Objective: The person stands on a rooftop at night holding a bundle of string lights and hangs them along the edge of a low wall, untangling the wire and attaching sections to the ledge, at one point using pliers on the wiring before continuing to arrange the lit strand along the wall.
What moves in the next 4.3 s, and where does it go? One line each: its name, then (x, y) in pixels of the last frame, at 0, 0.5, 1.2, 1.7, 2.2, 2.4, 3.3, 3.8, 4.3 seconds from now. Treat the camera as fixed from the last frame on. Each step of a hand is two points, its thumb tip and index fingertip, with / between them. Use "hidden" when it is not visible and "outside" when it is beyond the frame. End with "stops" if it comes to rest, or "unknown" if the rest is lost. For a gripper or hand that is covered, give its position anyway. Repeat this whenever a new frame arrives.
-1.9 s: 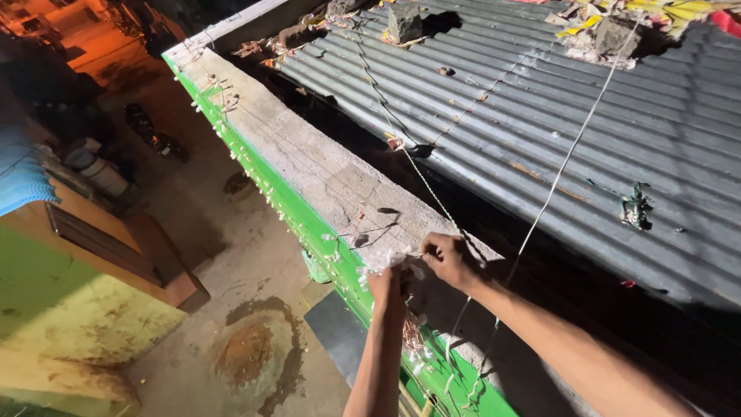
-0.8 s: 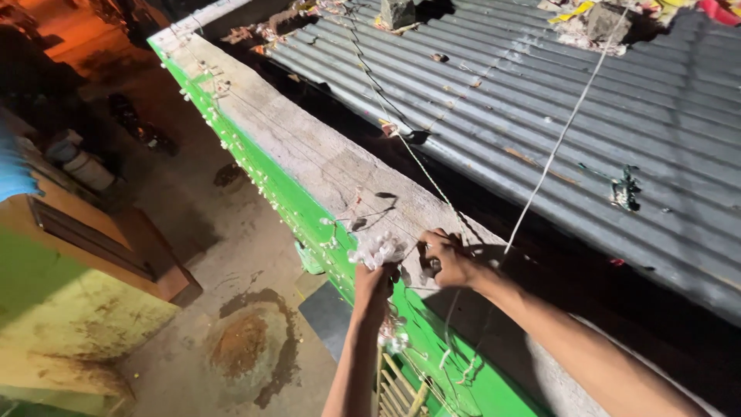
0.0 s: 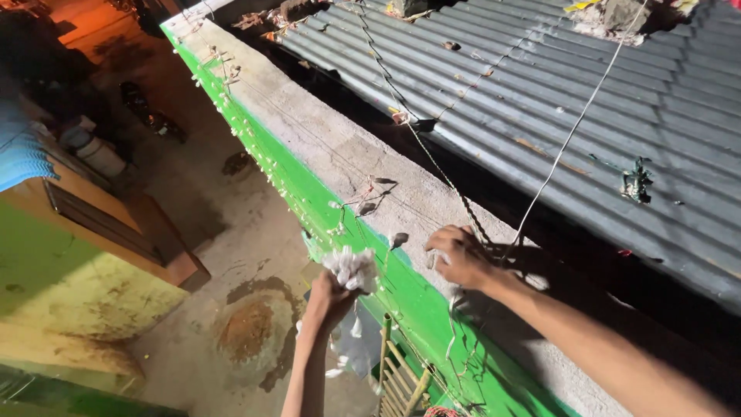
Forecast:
bundle of white bulb string lights: (351, 290) (336, 254) (328, 224) (269, 239) (262, 242) (271, 242) (328, 245) (322, 251) (305, 247)
left hand: (358, 287)/(355, 273) (335, 256)/(338, 248) (342, 210)/(338, 196) (278, 222)/(275, 212) (268, 219)/(269, 218) (282, 225)/(282, 219) (330, 226)/(333, 216) (330, 236)/(336, 234) (312, 230)/(307, 239)
right hand: (440, 257)/(429, 249) (373, 318)/(369, 301) (363, 332)/(361, 320) (411, 347)/(397, 310) (425, 320)/(409, 311) (421, 312)/(411, 291) (337, 223)/(333, 199) (337, 218)/(330, 202) (373, 326)/(370, 320)

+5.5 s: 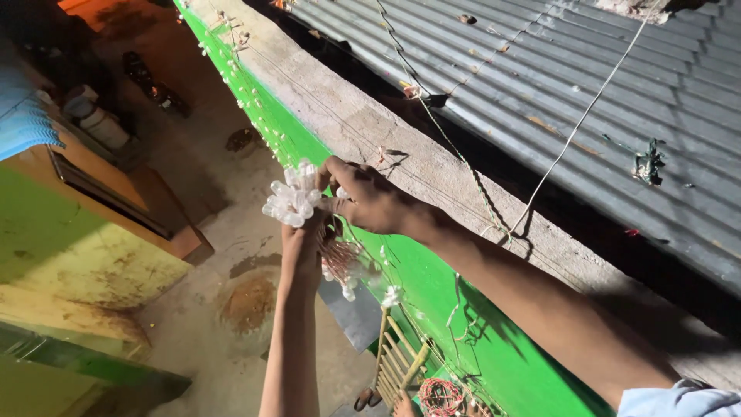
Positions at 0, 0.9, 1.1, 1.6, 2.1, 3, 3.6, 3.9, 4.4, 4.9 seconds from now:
bundle of white bulb string lights: (310, 220) (311, 225) (306, 221) (349, 216) (311, 133) (389, 147) (275, 144) (401, 164) (330, 103) (499, 190)
left hand: (318, 205)/(323, 191) (321, 208)/(319, 204) (315, 211)/(314, 207) (314, 215)/(317, 192) (323, 122)/(309, 96) (400, 111)/(413, 130) (283, 110)/(276, 104) (424, 145)/(416, 153) (347, 95)/(336, 72) (485, 228)/(501, 154)
right hand: (329, 205)/(325, 182) (376, 266)/(363, 253) (383, 279)/(384, 283) (431, 185)/(428, 187) (379, 342)/(371, 359) (421, 181)/(408, 177) (470, 242)/(462, 234) (472, 152)/(453, 143) (395, 342)/(393, 365) (488, 94)/(495, 103)

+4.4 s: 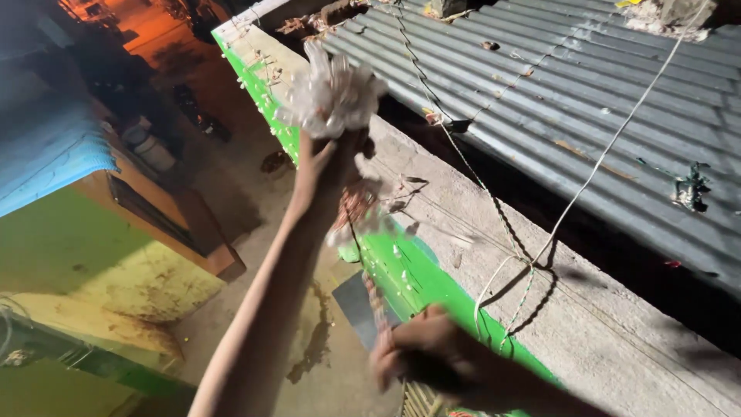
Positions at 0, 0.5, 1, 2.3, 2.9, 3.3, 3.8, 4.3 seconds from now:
bundle of white bulb string lights: (338, 139) (499, 216) (417, 121) (470, 182) (412, 190) (377, 173) (393, 203) (431, 218)
left hand: (355, 130)/(346, 110) (479, 251)/(492, 182) (431, 124)/(435, 101) (497, 161)/(508, 113) (416, 152)/(434, 138) (379, 147)/(383, 165) (393, 190)/(404, 164) (445, 228)/(432, 173)
right hand: (394, 360)/(395, 385) (489, 125)/(496, 132) (381, 260)/(364, 293) (429, 248)/(398, 266) (364, 267)/(321, 304) (437, 263)/(439, 250) (441, 198)/(436, 207) (460, 197)/(443, 207)

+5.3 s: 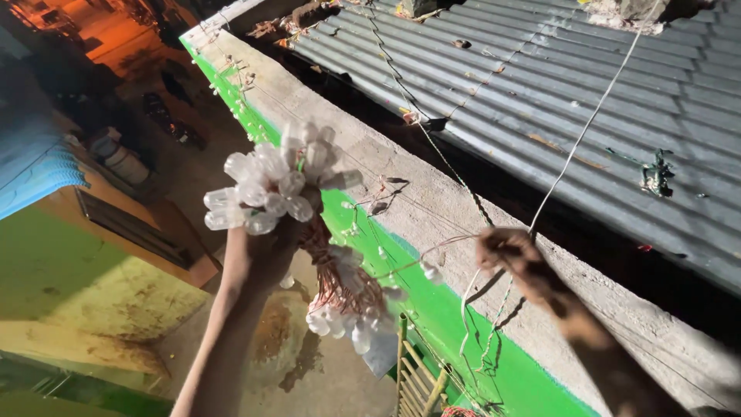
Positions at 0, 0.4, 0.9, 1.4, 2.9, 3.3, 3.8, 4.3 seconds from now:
bundle of white bulb string lights: (303, 220) (376, 221) (322, 175) (423, 183) (358, 224) (406, 253) (419, 259) (605, 275)
left hand: (336, 204)/(336, 180) (386, 207)/(389, 173) (330, 160)/(336, 146) (424, 177)/(425, 147) (360, 219)/(363, 208) (404, 221)/(410, 226) (417, 235)/(429, 253) (590, 282)/(601, 270)
right hand: (482, 252)/(491, 267) (473, 176)/(477, 172) (465, 309)/(451, 314) (353, 368)/(366, 387) (430, 272)/(415, 272) (443, 297)/(425, 281) (458, 322)/(457, 298) (617, 366)/(647, 343)

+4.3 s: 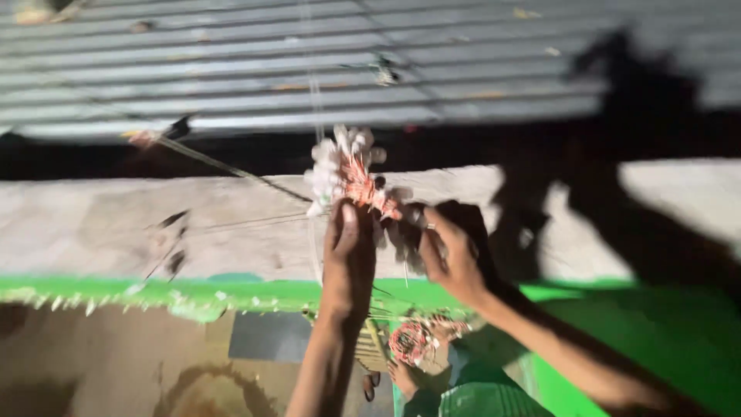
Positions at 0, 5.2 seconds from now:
right hand: (422, 243)/(426, 212) (579, 358)/(571, 351)

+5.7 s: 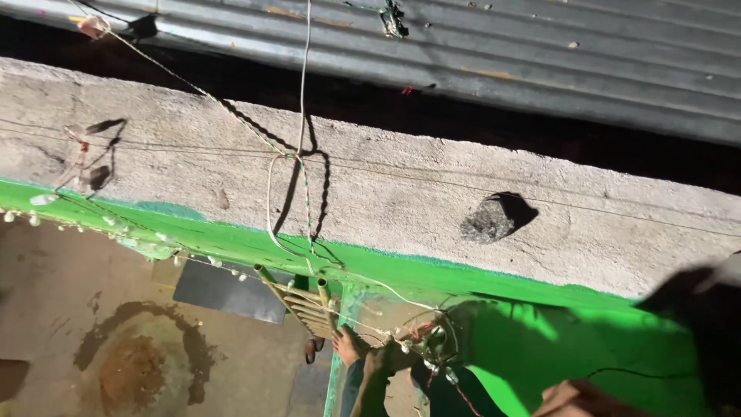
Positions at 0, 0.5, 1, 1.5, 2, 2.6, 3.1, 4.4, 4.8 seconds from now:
tangled coil of red-wired string lights: (386, 337) (421, 348) (300, 321) (283, 391) (286, 374) outside (344, 414) (342, 392) (327, 398)

